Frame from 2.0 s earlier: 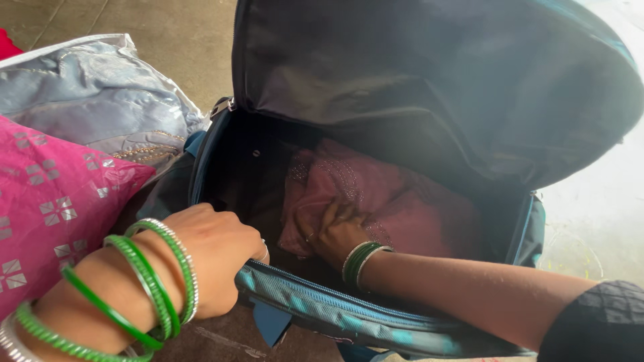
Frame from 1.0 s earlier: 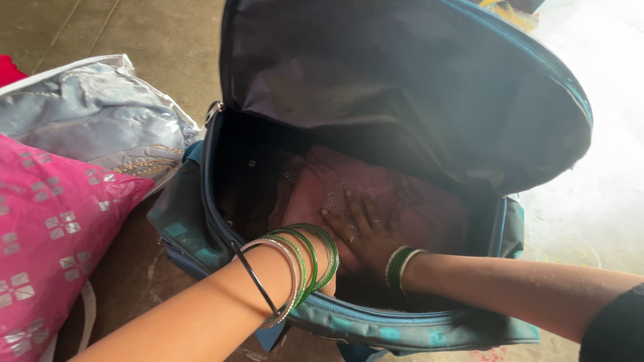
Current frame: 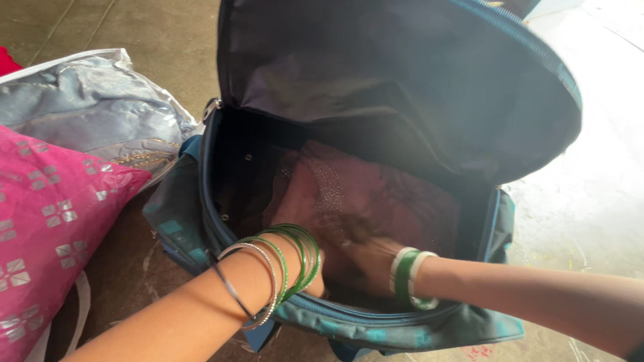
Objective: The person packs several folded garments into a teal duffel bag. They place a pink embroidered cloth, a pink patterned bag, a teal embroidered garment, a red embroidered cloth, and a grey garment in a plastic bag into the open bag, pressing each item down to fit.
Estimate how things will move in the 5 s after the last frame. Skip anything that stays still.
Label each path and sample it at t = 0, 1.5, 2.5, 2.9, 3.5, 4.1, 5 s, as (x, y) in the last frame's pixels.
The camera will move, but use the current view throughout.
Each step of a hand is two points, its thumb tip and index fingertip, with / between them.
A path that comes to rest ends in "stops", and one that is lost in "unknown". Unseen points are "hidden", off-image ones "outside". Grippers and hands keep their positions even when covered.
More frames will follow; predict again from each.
teal duffel bag: (347, 196) (347, 196) (361, 207) (366, 219) (347, 233) (354, 230) (367, 216)
pink embroidered cloth: (364, 208) (350, 218) (362, 242) (355, 238) (355, 238) (355, 238) (357, 231)
left hand: (340, 304)/(352, 252) (320, 264)/(336, 228) (343, 179)/(359, 169) (281, 93)/(325, 45) (260, 140)/(241, 123) (307, 154)/(326, 120) (294, 123)/(315, 87)
right hand: (339, 282)/(319, 223) (397, 242)/(384, 194) (401, 200)/(392, 177) (411, 160)/(443, 80) (408, 168)/(433, 164) (386, 165)/(389, 131) (348, 227)/(342, 184)

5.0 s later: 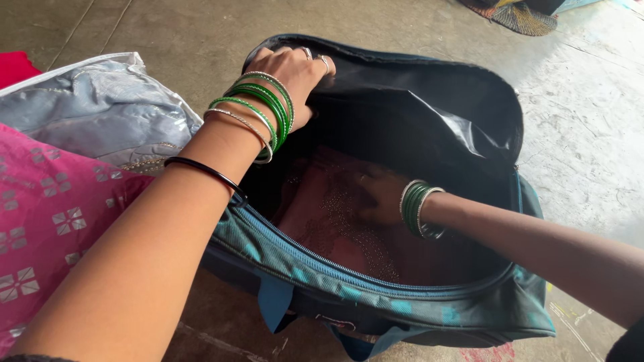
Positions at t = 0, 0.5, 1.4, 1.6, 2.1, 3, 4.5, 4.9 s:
teal duffel bag: (377, 206) (371, 199) (328, 205) stops
pink embroidered cloth: (367, 221) (326, 219) stops
pink patterned plastic bag: (50, 216) (50, 216) (50, 216) (50, 216) (50, 216) (50, 216) outside outside
left hand: (304, 110)/(325, 72) (220, 159)/(266, 68) (138, 186)/(219, 92) (213, 210)/(259, 100) (169, 204)/(185, 111) outside outside outside
right hand: (358, 217)/(353, 174) (378, 182)/(365, 121) (347, 206)/(320, 147) (343, 247)/(318, 183) (319, 259)/(297, 220) (2, 301)/(12, 286) outside outside

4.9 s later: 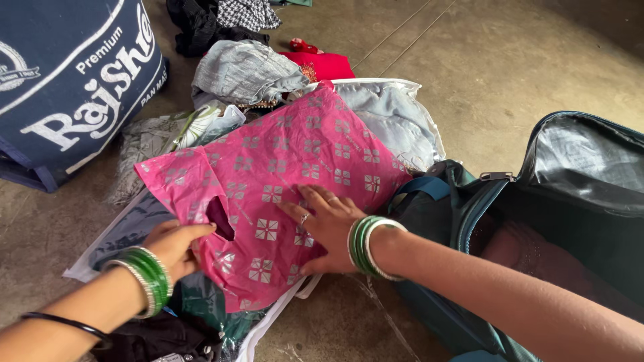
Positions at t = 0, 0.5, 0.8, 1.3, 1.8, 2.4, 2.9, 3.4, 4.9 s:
pink patterned plastic bag: (274, 191) (283, 149) (370, 77) (290, 228) (294, 233) (274, 242) (274, 258) (270, 264) (519, 290)
left hand: (214, 226)/(207, 227) (236, 115)/(231, 109) outside (296, 113)/(295, 115) (267, 129)/(268, 124) (230, 135)/(230, 124) (245, 203)/(229, 177) (286, 200)/(271, 196) (529, 175)/(520, 182)
right hand: (304, 276)/(280, 199) (306, 229)/(301, 141) (368, 153)/(418, 49) (389, 196)/(383, 187) (405, 176)/(390, 173) (396, 184)/(378, 175) (390, 194)/(370, 193) (312, 263)/(320, 184) outside

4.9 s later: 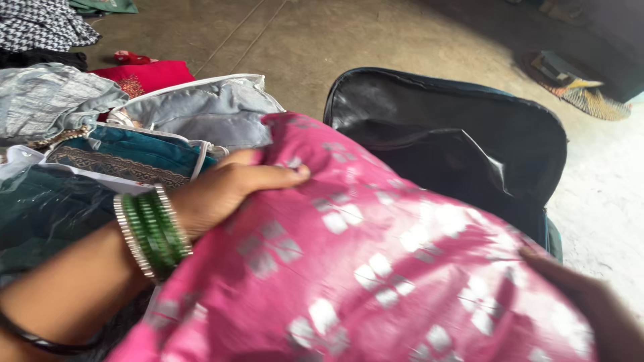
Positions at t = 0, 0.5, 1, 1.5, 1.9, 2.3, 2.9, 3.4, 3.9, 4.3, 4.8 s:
pink patterned plastic bag: (362, 266) (453, 283) (413, 244) (402, 251) (420, 256) (426, 251) (420, 254) (434, 238) (418, 250) (413, 252) (416, 259)
left hand: (300, 173)/(310, 178) (389, 226)/(354, 222) (342, 207)/(315, 190) (336, 212)/(311, 189) (368, 236)/(346, 197) (370, 306)/(396, 216) (372, 261)/(352, 200) (367, 136)/(346, 139) (388, 232)/(348, 203) (354, 241)/(344, 194) (356, 308)/(356, 212)
right hand: (539, 253)/(511, 249) (559, 241)/(544, 246) (468, 222)/(462, 224) (491, 262)/(486, 261) (486, 264)/(501, 248) (455, 316)/(445, 224) (414, 336)/(393, 236) (353, 283)/(336, 253) (387, 213)/(385, 193) (412, 219)/(420, 182) (428, 287)/(435, 211)

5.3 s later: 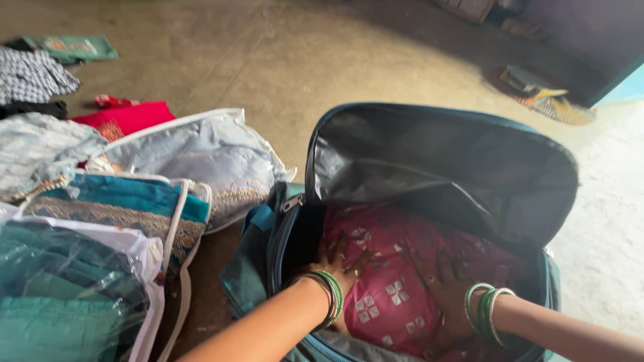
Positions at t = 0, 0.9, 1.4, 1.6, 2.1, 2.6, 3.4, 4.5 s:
pink patterned plastic bag: (408, 282) (256, 283) stops
dark green garment in clear cover: (70, 292) (70, 292) (24, 359) (35, 347) outside (71, 352) outside outside
teal embroidered garment in clear cover: (126, 211) (126, 211) (126, 211) (126, 211) (126, 211) (126, 211) (123, 264) (129, 286)
left hand: (339, 329)/(369, 250) (83, 344)/(106, 280) (4, 350)/outside outside (6, 339)/outside (9, 333)/outside outside (202, 277)/(191, 240)
right hand: (427, 358)/(411, 247) (344, 272)/(343, 263) (134, 285)/(150, 239) (144, 291)/(174, 233) (190, 291)/(210, 279) (227, 247)/(226, 253) (184, 210)/(220, 199) (247, 214)/(245, 176)

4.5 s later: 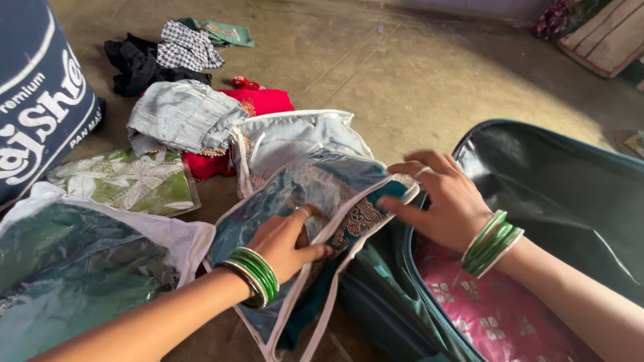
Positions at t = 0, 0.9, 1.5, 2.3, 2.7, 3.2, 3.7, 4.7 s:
teal embroidered garment in clear cover: (302, 236) (293, 246) (355, 250) (569, 339) outside (553, 342) (549, 324) (583, 313)
left hand: (325, 249)/(316, 215) (242, 300)/(233, 311) (225, 225)/(250, 237) (460, 237)/(464, 235) (478, 268)/(459, 278) (436, 231)/(418, 235) (450, 215)/(419, 204) (467, 234)/(474, 221)
right hand: (387, 204)/(392, 170) (336, 181)/(364, 167) (437, 201)/(438, 219) (643, 351)/outside outside outside (597, 293)/(582, 301) (615, 299)/(591, 274)

